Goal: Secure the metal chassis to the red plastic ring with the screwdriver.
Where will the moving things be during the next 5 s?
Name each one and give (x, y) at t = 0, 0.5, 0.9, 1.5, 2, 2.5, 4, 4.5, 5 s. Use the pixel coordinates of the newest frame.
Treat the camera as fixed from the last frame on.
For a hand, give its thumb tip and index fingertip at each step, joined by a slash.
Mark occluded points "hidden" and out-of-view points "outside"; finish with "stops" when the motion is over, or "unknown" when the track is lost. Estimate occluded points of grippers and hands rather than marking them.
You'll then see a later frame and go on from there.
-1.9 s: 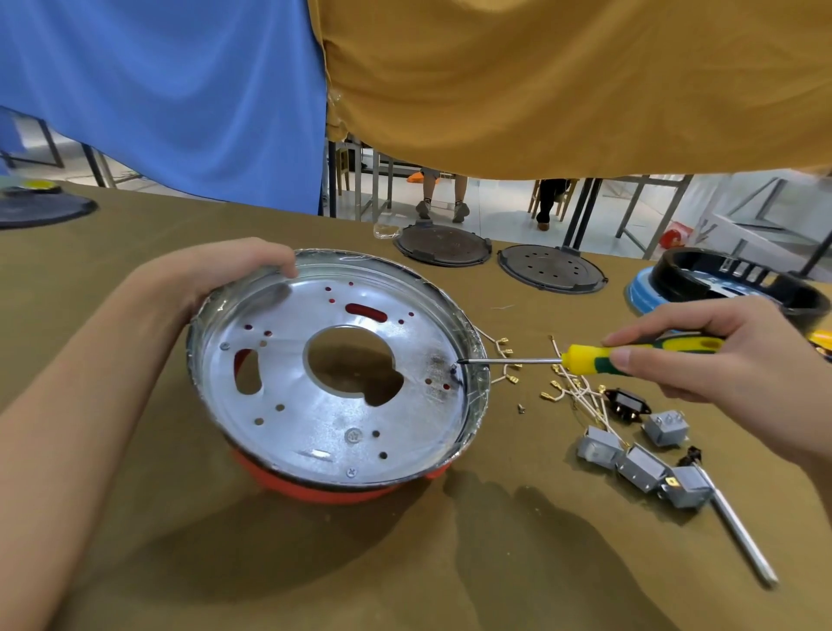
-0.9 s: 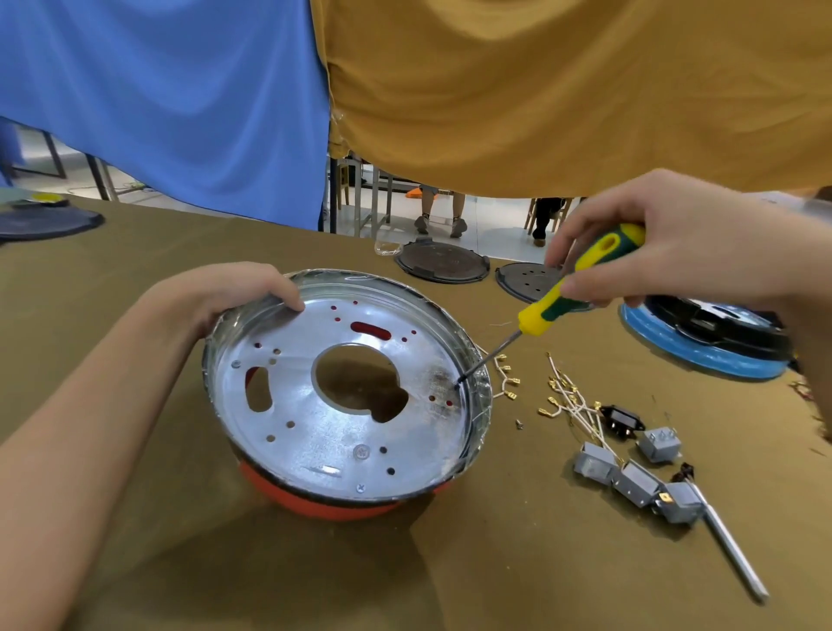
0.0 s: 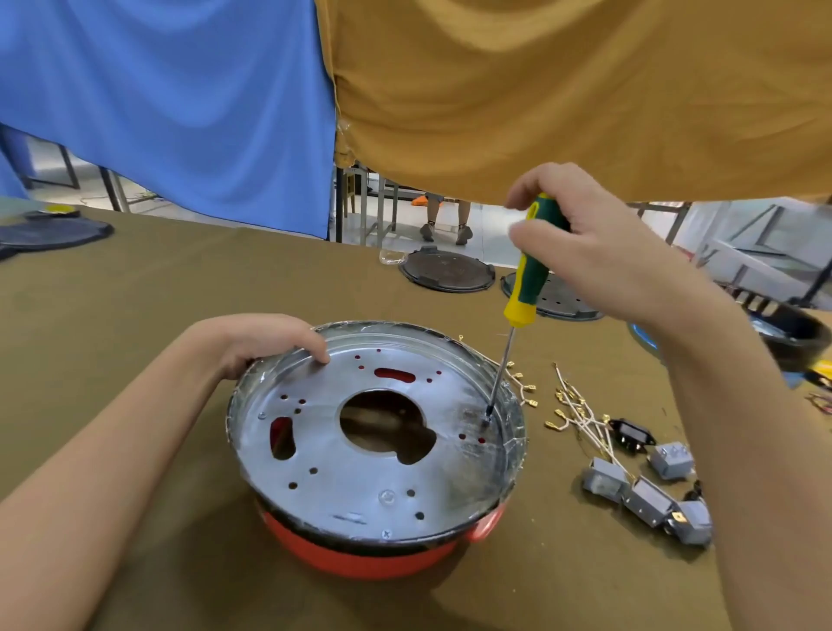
yellow and green screwdriver: (523, 302) (531, 308) stops
left hand: (325, 363)/(325, 374) (331, 364)/(329, 373) (333, 364)/(332, 379) (333, 366)/(332, 385) stops
right hand: (507, 226)/(506, 219) (501, 240)/(517, 231) (513, 217)/(524, 228) (506, 243)/(538, 236) (531, 225)/(514, 216) (513, 234)/(521, 233) (524, 251)/(531, 232) (523, 247)/(525, 235) (518, 252)/(531, 244)

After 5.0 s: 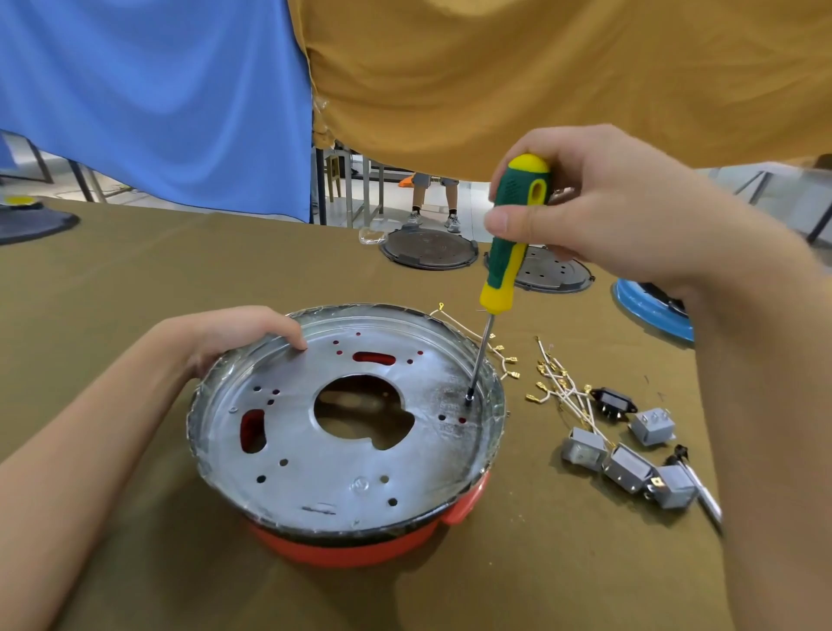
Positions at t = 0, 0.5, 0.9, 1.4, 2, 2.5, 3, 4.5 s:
metal chassis with red plastic ring: (346, 427) (349, 427) (349, 427) (353, 429) (355, 440) (372, 448) (414, 499) (423, 516)
yellow and green screwdriver: (502, 278) (498, 279) (504, 280) (526, 228) (523, 347) (567, 294) (428, 276) (399, 412)
left hand: (305, 348)/(304, 370) (305, 347)/(304, 370) (306, 346)/(306, 367) (305, 348)/(307, 369) (311, 331)/(312, 363) (309, 328)/(313, 352) (366, 385)/(376, 375) (384, 407)/(403, 400)
right hand: (480, 212)/(496, 205) (482, 210)/(480, 191) (468, 197)/(521, 205) (552, 156)/(570, 166) (499, 374)/(524, 387) (525, 356)/(545, 340) (423, 359)/(428, 325) (439, 414)/(421, 401)

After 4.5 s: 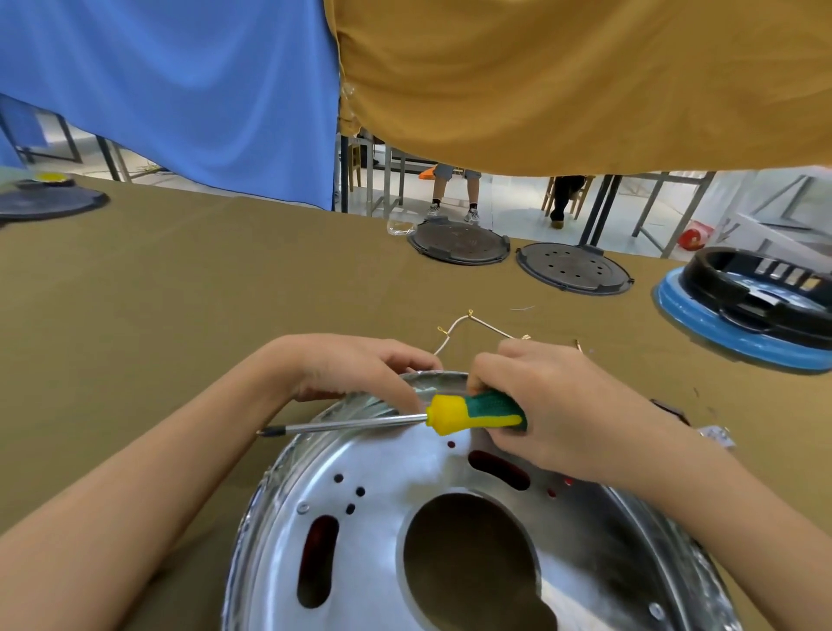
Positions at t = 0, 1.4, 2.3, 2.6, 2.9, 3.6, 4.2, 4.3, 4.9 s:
metal chassis with red plastic ring: (462, 527) (468, 525) (448, 506) (450, 508) (448, 505) (450, 504) (449, 504) stops
yellow and green screwdriver: (442, 415) (472, 363) (587, 346) (586, 349) (572, 338) (580, 328) (582, 327) (575, 322) (458, 269)
left hand: (423, 409)/(440, 401) (422, 415)/(459, 386) (402, 385)/(433, 374) (401, 383)/(431, 371) stops
right hand: (483, 420)/(467, 405) (485, 412)/(505, 387) (610, 346)/(583, 333) (609, 351)/(578, 335) (595, 339)/(571, 331) (597, 317)/(594, 316) (603, 321)/(596, 315) (591, 315)/(584, 300) (420, 244)/(438, 210)

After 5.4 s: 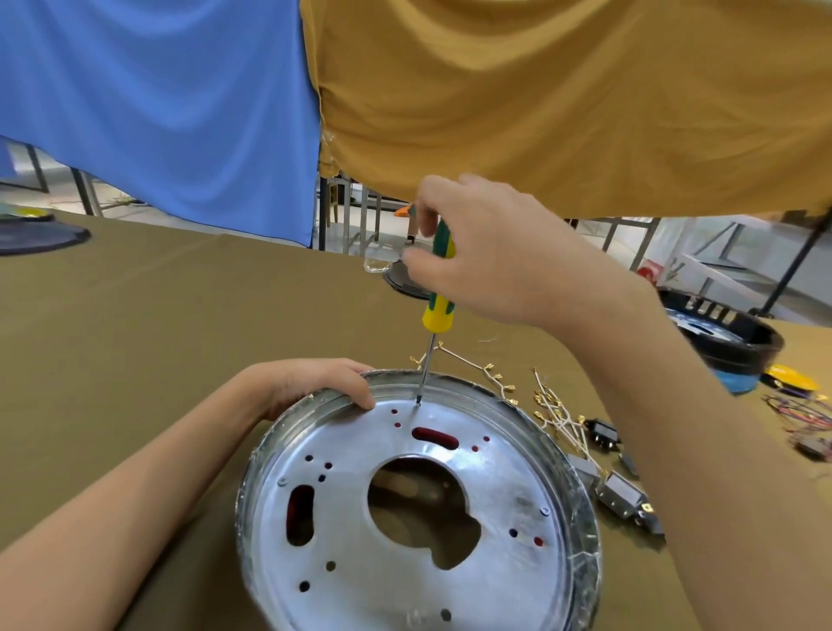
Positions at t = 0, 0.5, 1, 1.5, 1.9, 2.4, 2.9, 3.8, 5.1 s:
yellow and green screwdriver: (439, 306) (440, 303) (447, 307) (442, 304) (445, 306) (448, 304) (454, 308) stops
right hand: (401, 249)/(424, 234) (407, 254)/(428, 238) (414, 243)/(474, 248) (415, 242)/(421, 238) (423, 246)/(428, 242) (432, 254)/(437, 239) (431, 253)/(460, 251) (422, 243)/(467, 237) (432, 239)/(469, 234)

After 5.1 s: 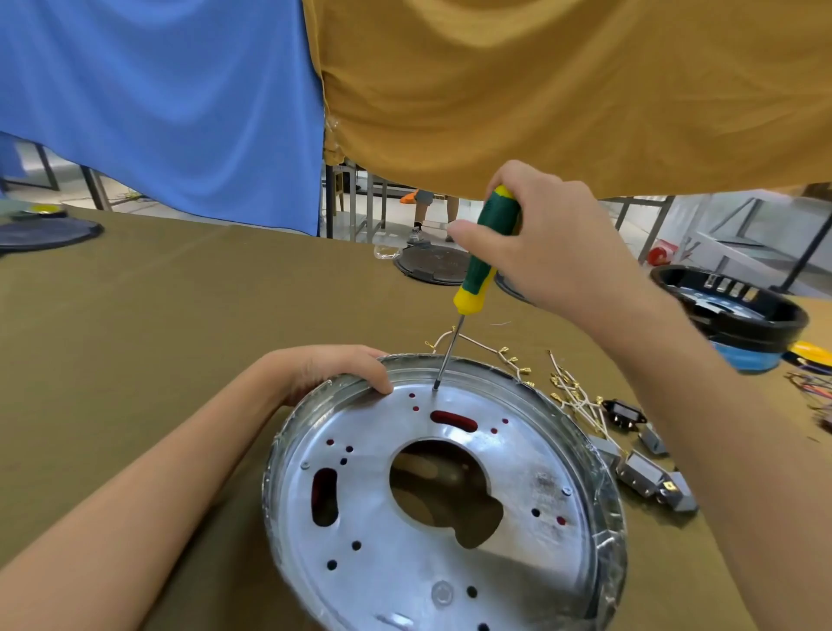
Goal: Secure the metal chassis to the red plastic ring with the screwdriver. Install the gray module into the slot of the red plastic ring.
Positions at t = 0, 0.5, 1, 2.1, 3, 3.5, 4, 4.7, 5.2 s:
metal chassis with red plastic ring: (445, 494) (444, 496) (446, 495) (442, 523) (329, 324) (431, 472) (419, 508) (420, 504) (378, 479)
yellow and green screwdriver: (474, 286) (466, 286) (468, 286) (595, 392) (585, 426) (595, 431) (609, 437) (594, 432) (584, 428)
left hand: (392, 388)/(408, 389) (392, 391)/(407, 392) (394, 392)/(408, 392) (449, 427)/(435, 384) (228, 198)/(324, 248) (320, 368)/(374, 380) (309, 380)/(317, 442) (366, 384)/(363, 374) (338, 373)/(352, 362)
right hand: (449, 220)/(486, 214) (437, 217)/(478, 209) (443, 211)/(482, 207) (628, 394)/(653, 398) (597, 461)/(601, 445) (599, 474)/(562, 410) (577, 474)/(533, 437) (578, 461)/(536, 445) (573, 434)/(565, 407)

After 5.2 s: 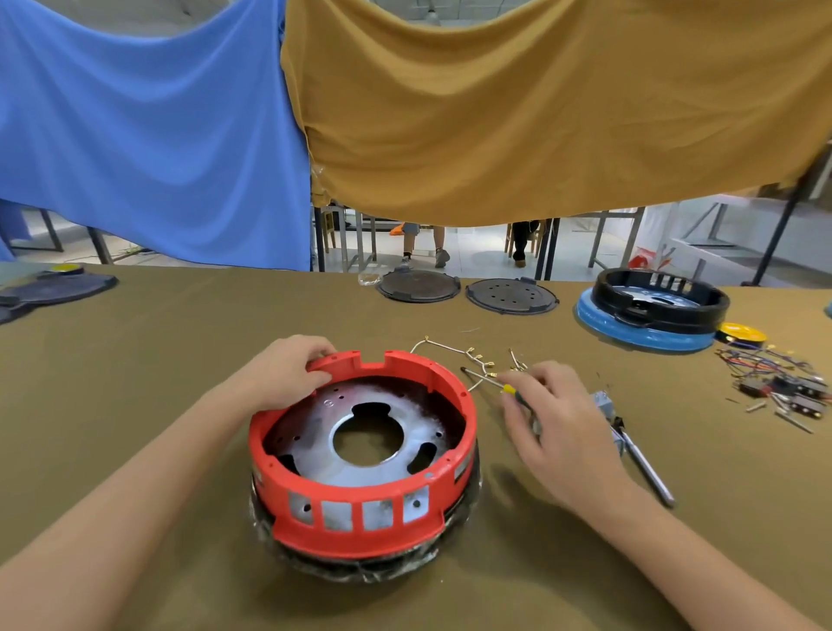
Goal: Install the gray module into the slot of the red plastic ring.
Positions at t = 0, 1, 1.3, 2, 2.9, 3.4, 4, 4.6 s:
metal chassis with red plastic ring: (364, 462) (345, 440) (351, 439) (347, 450) (347, 450) (349, 449) (356, 430) (357, 424)
yellow and green screwdriver: (507, 389) (489, 444) (489, 444) (489, 444) (489, 444) (489, 444) (489, 444) hidden
gray module: hidden (542, 420) (540, 421) (456, 404) (446, 422) (459, 444) (444, 464) (440, 453)
left hand: (325, 375)/(336, 366) (278, 391)/(277, 361) (317, 401)/(321, 375) (451, 422)/(459, 378) (447, 418)/(436, 397) (423, 399)/(420, 416) (422, 425)/(382, 463) (443, 471)/(389, 471)
right hand: (504, 398)/(501, 380) (549, 419)/(552, 403) (536, 386)/(526, 376) (449, 431)/(451, 377) (445, 446)/(438, 387) (464, 471)/(448, 424) (454, 472)/(437, 442) (445, 465)/(448, 445)

